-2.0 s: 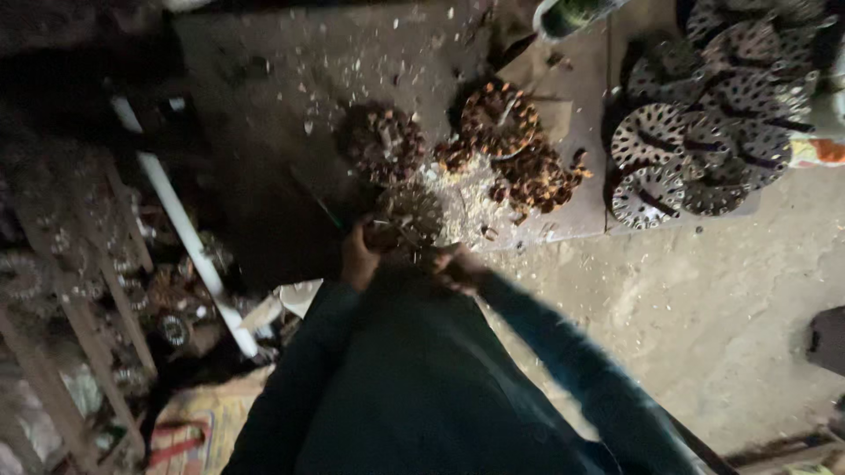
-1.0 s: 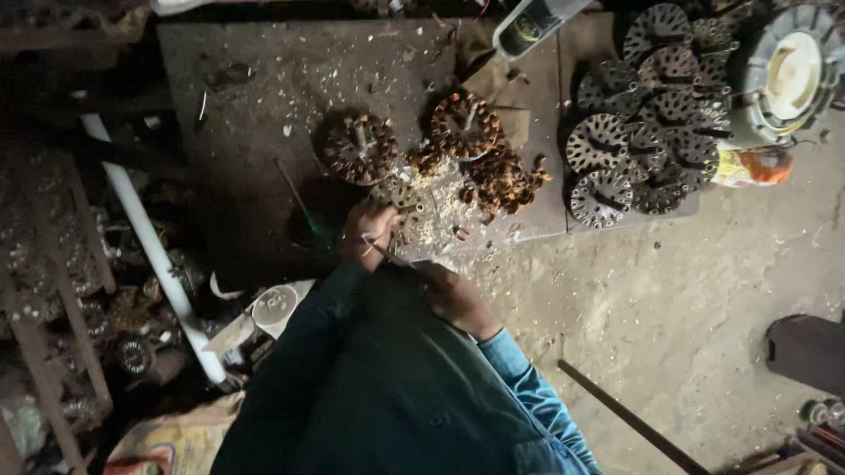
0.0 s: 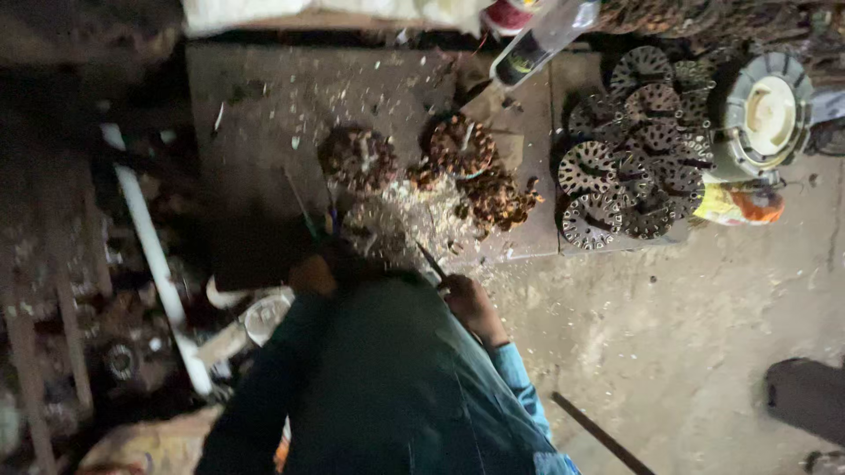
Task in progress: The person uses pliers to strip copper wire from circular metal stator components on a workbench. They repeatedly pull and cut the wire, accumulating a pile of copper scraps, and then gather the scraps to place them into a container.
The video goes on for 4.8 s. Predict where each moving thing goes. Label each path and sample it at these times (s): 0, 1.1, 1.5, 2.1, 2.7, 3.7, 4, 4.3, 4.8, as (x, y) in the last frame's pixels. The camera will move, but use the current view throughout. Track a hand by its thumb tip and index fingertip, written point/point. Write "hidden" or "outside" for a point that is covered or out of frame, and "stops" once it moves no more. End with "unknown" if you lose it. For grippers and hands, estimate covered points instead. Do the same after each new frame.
bare metal stator with shaft: (375, 230) (383, 225) (376, 222) (407, 235) (497, 218) (637, 145) stops
metal cutting pliers: (434, 265) (425, 257) (427, 228) (424, 214) (424, 214) (424, 214) (408, 216) (413, 216) (415, 203)
stator with dull pinkish copper windings: (359, 160) (359, 160) (359, 160) (359, 160) (359, 160) (363, 161) (332, 155) (356, 189) (372, 196)
left hand: (334, 255)/(323, 256) (383, 238)/(351, 211) (363, 230)/(365, 227) (377, 242)/(372, 237) (419, 235)/(417, 212) (366, 176)/(358, 166) (362, 172)/(350, 168) (364, 202)/(362, 185) (384, 222)/(384, 193)
right hand: (457, 292)/(448, 276) (428, 270)/(424, 266) (421, 262)/(424, 243) (405, 246)/(404, 228) (509, 227)/(509, 214) (497, 217)/(496, 205) (400, 239)/(415, 218) (436, 231)/(421, 229) (451, 223)/(452, 229)

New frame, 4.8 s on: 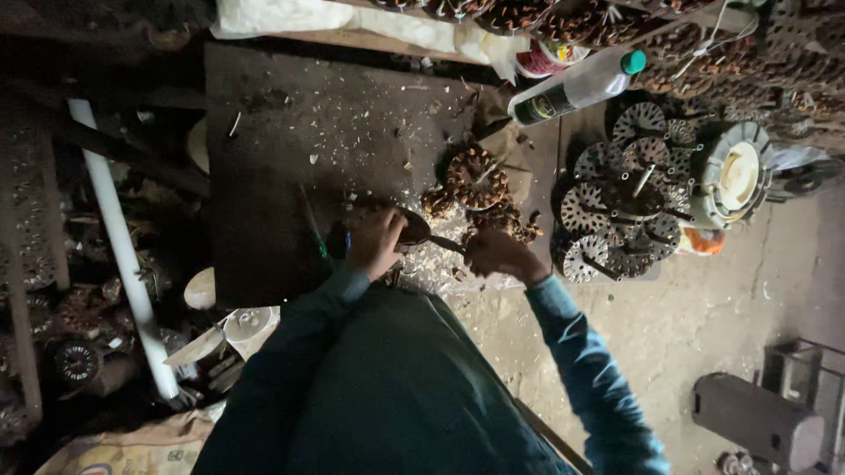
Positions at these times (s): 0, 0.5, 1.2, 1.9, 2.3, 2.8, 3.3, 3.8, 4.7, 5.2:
metal cutting pliers: (452, 245) (438, 238) (429, 250) (453, 249) (458, 255) (468, 249) (478, 243) (466, 261) (538, 310) (577, 336)
stator with dull pinkish copper windings: (400, 227) (401, 225) (405, 225) (406, 229) (409, 230) (398, 229) (407, 226) (414, 228) (382, 158) (386, 161)
left hand: (401, 248)/(406, 221) (405, 253)/(410, 219) (406, 256)/(409, 223) (403, 259)/(412, 227) (395, 261)/(413, 230) (411, 253)/(411, 228) (407, 256)/(403, 228) (407, 254)/(425, 226) (418, 182)/(424, 170) (459, 184)/(458, 183)
right hand: (468, 256)/(467, 261) (462, 248)/(462, 261) (432, 284)/(431, 287) (416, 276)/(424, 281) (414, 296)/(428, 283) (454, 284)/(460, 264) (453, 281)/(456, 274) (443, 298)/(442, 290) (492, 326)/(490, 321) (521, 348)/(517, 339)

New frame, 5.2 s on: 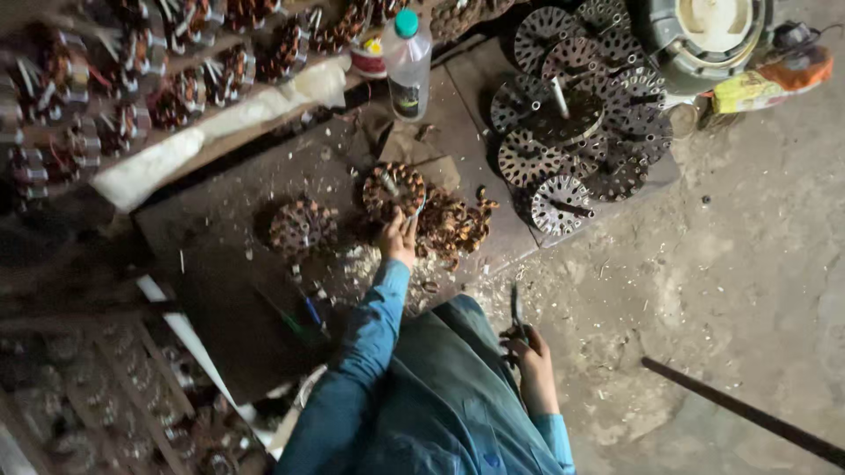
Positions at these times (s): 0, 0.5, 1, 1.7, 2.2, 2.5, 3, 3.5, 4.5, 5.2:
metal cutting pliers: (518, 321) (416, 335) (390, 357) (422, 306) (381, 338) (377, 337) (376, 328) (368, 326) (369, 326) (366, 335)
stator with orange copper windings: (393, 193) (379, 278) (366, 285) (359, 282) (357, 289) (356, 286) (355, 280) stops
left hand: (394, 205)/(399, 202) (377, 311)/(379, 299) (361, 303)/(368, 296) (354, 309)/(356, 301) (374, 271)/(369, 261) (368, 267)/(362, 265) (361, 267)/(357, 257) (358, 269)/(355, 252) (355, 272)/(347, 272) (358, 274)/(352, 270)
right hand: (511, 341)/(505, 332) (434, 365)/(422, 354) (392, 385)/(385, 371) (427, 328)/(417, 319) (392, 346)/(377, 342) (387, 343)/(375, 336) (378, 353)/(373, 342) (381, 331)/(366, 337) (374, 345)/(371, 342) (376, 340)/(356, 354)

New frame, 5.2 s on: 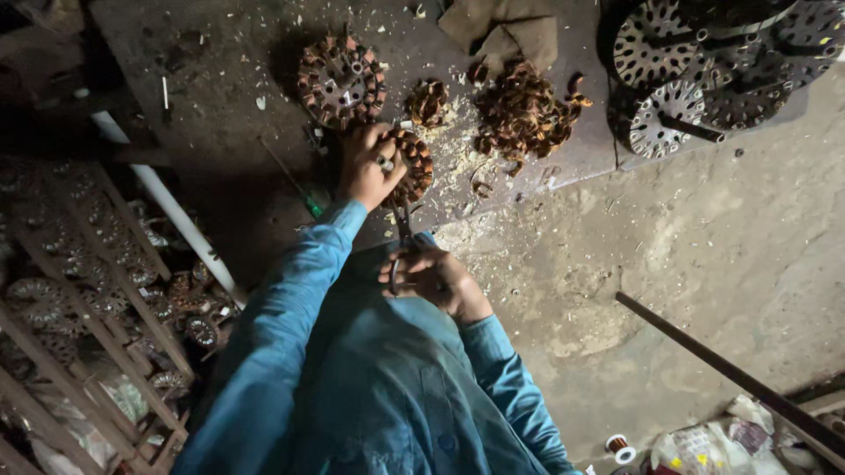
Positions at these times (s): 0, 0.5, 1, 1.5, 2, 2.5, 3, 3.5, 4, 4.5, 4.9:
metal cutting pliers: (405, 237) (408, 229) (416, 226) (414, 220) (410, 223) (413, 237) (410, 224) hidden hidden hidden (407, 232)
left hand: (398, 160)/(391, 153) (398, 167)/(391, 162) (394, 157)/(393, 155) (398, 166)/(394, 162) (396, 162)/(391, 159) (398, 160)/(400, 142) (392, 160)/(400, 127) (396, 162)/(397, 136) (400, 137)/(406, 115) (402, 155)/(402, 137) (395, 162)/(404, 131)
right hand: (418, 245)/(391, 257) (412, 254)/(407, 254) (431, 248)/(409, 242) (419, 248)/(414, 235) (419, 254)/(413, 242) (426, 248)/(401, 258) (413, 253)/(408, 248) (419, 256)/(405, 244) (404, 258)/(397, 234) (407, 258)/(406, 250) (421, 259)/(406, 256)

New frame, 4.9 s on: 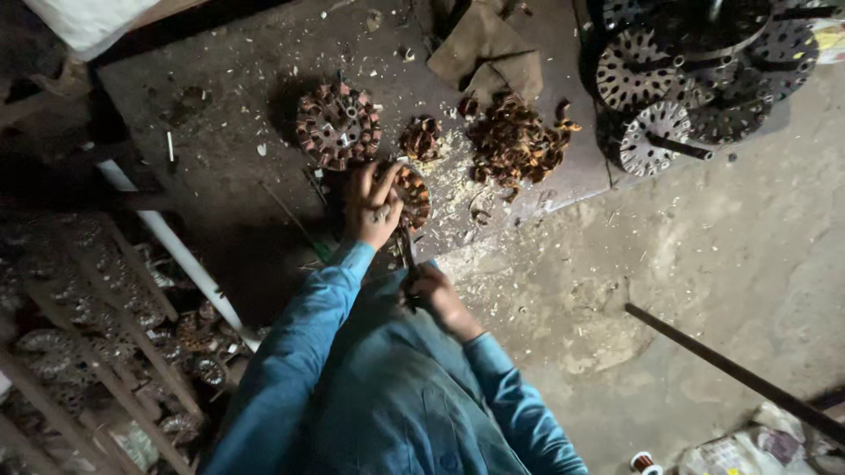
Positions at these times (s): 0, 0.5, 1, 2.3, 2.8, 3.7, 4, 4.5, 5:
metal cutting pliers: (409, 256) (413, 252) (413, 239) (409, 256) (405, 255) (410, 247) (408, 253) (415, 264) (406, 260)
left hand: (393, 189)/(401, 159) (392, 188)/(398, 157) (393, 189)/(400, 156) (395, 188)/(388, 156) (396, 187)/(391, 153) (394, 188)/(392, 154) (395, 186)/(393, 152) (399, 187)/(385, 152) (395, 183)/(392, 155)
right hand: (424, 282)/(410, 279) (428, 290)/(410, 271) (419, 269)/(413, 261) (422, 280)/(399, 278) (416, 289)/(399, 276) (418, 283)/(411, 275) (420, 283)/(413, 273) (427, 298)/(407, 292) (414, 287)/(393, 279)

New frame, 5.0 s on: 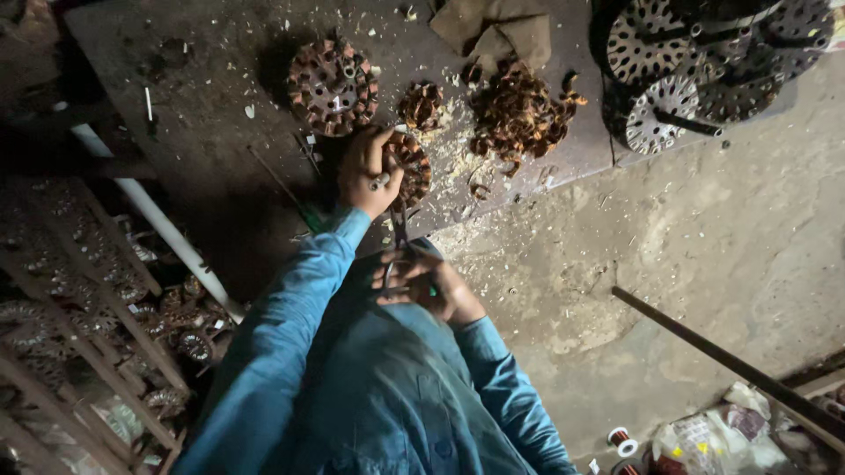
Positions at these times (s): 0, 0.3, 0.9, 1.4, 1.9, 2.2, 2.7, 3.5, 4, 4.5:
metal cutting pliers: (400, 237) (400, 242) (399, 226) (413, 246) (409, 229) (408, 225) (403, 219) hidden hidden hidden
left hand: (389, 157)/(387, 126) (390, 160)/(384, 129) (390, 158)/(379, 133) (393, 166)/(385, 127) (394, 160)/(385, 129) (395, 163)/(384, 128) (388, 146)/(382, 113) (478, 136)/(476, 105) unknown
right hand: (408, 265)/(386, 257) (394, 260)/(395, 257) (403, 250)/(403, 233) (428, 271)/(410, 272) (455, 259)/(422, 255) (431, 257)/(416, 252) (418, 240)/(401, 245) (422, 217)/(421, 207) unknown

